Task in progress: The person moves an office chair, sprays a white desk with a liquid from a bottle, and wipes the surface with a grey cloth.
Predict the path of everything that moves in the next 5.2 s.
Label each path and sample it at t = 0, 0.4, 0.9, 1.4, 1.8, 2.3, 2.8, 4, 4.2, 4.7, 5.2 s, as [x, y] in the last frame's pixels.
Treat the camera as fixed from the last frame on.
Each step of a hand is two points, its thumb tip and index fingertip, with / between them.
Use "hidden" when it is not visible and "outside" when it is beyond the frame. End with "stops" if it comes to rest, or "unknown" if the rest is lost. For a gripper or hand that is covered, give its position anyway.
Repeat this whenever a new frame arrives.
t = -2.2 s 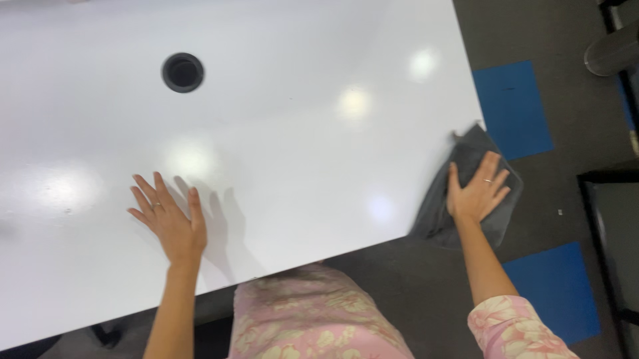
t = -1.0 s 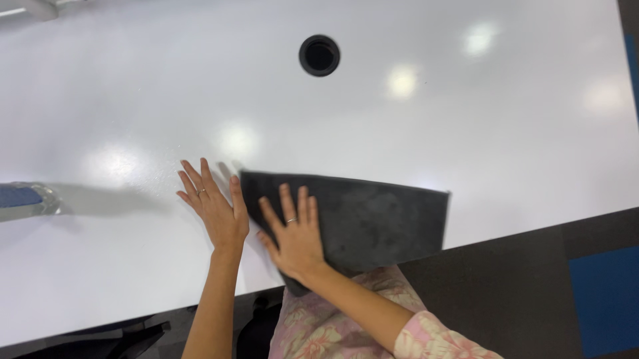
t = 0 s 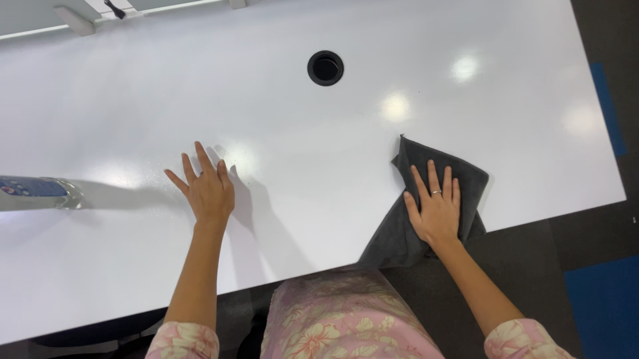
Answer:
dark grey cloth: [427, 207] [421, 204] [407, 188] [350, 192] [298, 224] [380, 212] [436, 189] [319, 183] [315, 185] [306, 188] [260, 218]
clear spray bottle with blue trigger: [25, 193] [25, 193] [25, 193] [25, 193] [25, 193] [25, 193] [25, 193] [25, 193] [10, 199] outside outside
left hand: [222, 165]/[196, 149] [219, 151]/[191, 137] [224, 159]/[204, 142] [214, 154]/[191, 134] [216, 152]/[193, 131] [208, 147]/[184, 128] [204, 144]/[176, 127] [125, 195]/[51, 222] [100, 186]/[65, 191] [35, 210]/outside [78, 272]/[52, 266]
right hand: [406, 194]/[413, 167] [401, 192]/[410, 165] [360, 162]/[369, 134] [264, 169]/[266, 137] [211, 267]/[202, 237] [357, 211]/[358, 182] [435, 147]/[447, 125] [230, 171]/[220, 145] [229, 172]/[218, 146] [223, 175]/[212, 151] [194, 292]/[169, 284]

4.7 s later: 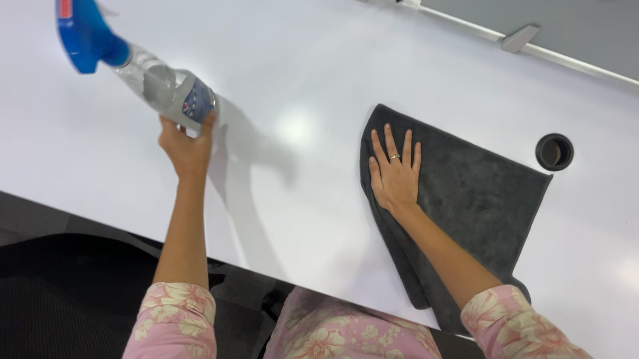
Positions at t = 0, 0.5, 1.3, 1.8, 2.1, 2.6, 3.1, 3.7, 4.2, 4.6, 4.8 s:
dark grey cloth: [451, 209] [398, 217] [389, 210] [369, 230] [379, 221] [369, 188] [367, 148] [414, 148] [429, 142] [416, 116] [414, 119]
clear spray bottle with blue trigger: [152, 80] [134, 51] stops
left hand: [214, 113]/[181, 99] [213, 183]/[191, 167] [212, 181]/[199, 161] [253, 184]/[245, 158] [286, 111]/[278, 84] [285, 49]/[273, 26] [285, 47]/[274, 24] [271, 34]/[265, 15] [275, 32]/[267, 13] stops
right hand: [372, 160]/[373, 133] [301, 252]/[281, 233] [305, 203]/[292, 182] [287, 278]/[267, 264] [309, 212]/[293, 191] [322, 133]/[315, 110] [333, 82]/[336, 56] [442, 84]/[459, 60] [424, 61]/[443, 35] [366, 42]/[383, 19] [367, 40]/[383, 16]

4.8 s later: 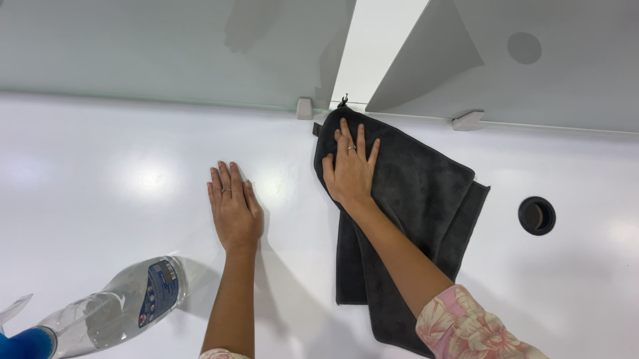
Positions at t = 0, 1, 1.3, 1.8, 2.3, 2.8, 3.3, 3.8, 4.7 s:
dark grey cloth: [399, 221] [401, 210] [402, 217] [401, 211] [398, 214] [394, 213] [404, 213] [401, 231] [459, 215]
left hand: [246, 183]/[231, 164] [247, 184]/[232, 165] [245, 185]/[232, 166] [247, 184]/[232, 165] [247, 183]/[232, 165] [241, 180]/[229, 162] [240, 178]/[229, 161] [230, 180]/[220, 160] [238, 165]/[226, 147]
right hand: [331, 157]/[339, 131] [325, 140]/[336, 108] [330, 144]/[342, 114] [338, 137]/[357, 108] [316, 146]/[322, 118] [318, 151]/[328, 119] [354, 152]/[369, 120] [382, 159]/[393, 128] [434, 161]/[455, 139]

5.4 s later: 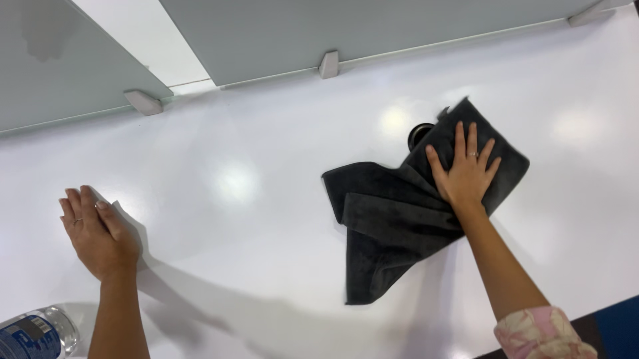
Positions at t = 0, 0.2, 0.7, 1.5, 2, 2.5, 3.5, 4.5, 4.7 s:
dark grey cloth: [419, 199] [411, 220] [419, 215] [323, 292] [391, 291] [480, 221] [396, 320] [583, 212] [533, 192]
left hand: [100, 205]/[86, 188] [106, 201]/[91, 186] [116, 204]/[101, 188] [139, 203]/[124, 187] [132, 203]/[115, 185] [147, 225]/[145, 208] [205, 284]/[190, 266] [238, 330]/[217, 319] outside
right hand: [425, 151]/[460, 123] [409, 182]/[440, 152] [418, 144]/[453, 124] [231, 293]/[234, 248] [329, 303]/[332, 257] [443, 204]/[445, 170] [320, 343]/[303, 320] [552, 185]/[552, 162] [476, 168]/[465, 146]

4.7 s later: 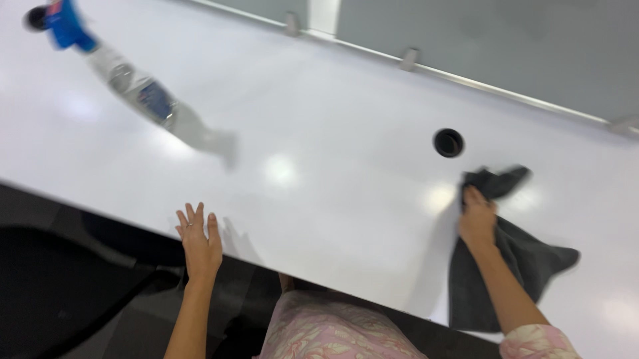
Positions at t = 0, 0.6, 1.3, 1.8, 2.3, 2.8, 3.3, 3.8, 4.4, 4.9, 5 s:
dark grey cloth: [501, 249] [384, 163] outside stops
black mesh-back office chair: [70, 284] [70, 284] [70, 284] outside outside outside outside outside [39, 333] [165, 298] [174, 303]
left hand: [212, 216]/[201, 204] [31, 318]/outside outside outside outside outside outside outside outside [91, 320]/[96, 313] [101, 310]/[104, 299]
right hand: [466, 209]/[467, 187] [361, 156]/[361, 129] outside outside outside outside outside outside outside outside/[119, 336] outside/[129, 347]

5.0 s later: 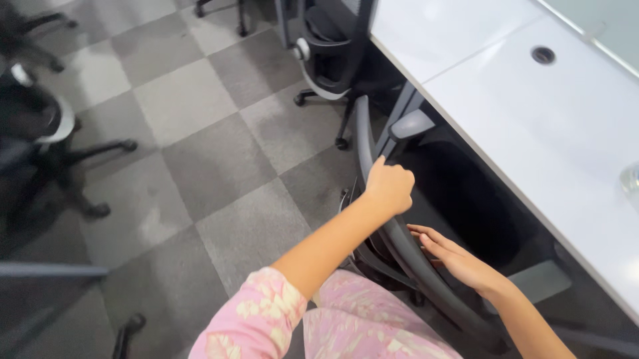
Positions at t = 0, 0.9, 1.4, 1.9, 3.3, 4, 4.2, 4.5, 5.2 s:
black mesh-back office chair: [424, 224] [390, 261] [404, 277] [384, 306] outside outside stops
left hand: [401, 191]/[400, 186] [378, 250]/[378, 243] [386, 257]/[387, 250] [401, 351]/[390, 334] outside [385, 205]/[389, 174] [428, 195]/[432, 165] [487, 179]/[488, 150] [520, 126]/[520, 103]
right hand: [421, 233]/[408, 231] [389, 276]/[402, 301] [402, 295]/[414, 321] [407, 352]/[423, 357] outside [428, 269]/[464, 250] [474, 242]/[515, 224] [527, 219]/[562, 206] [568, 176]/[591, 177]

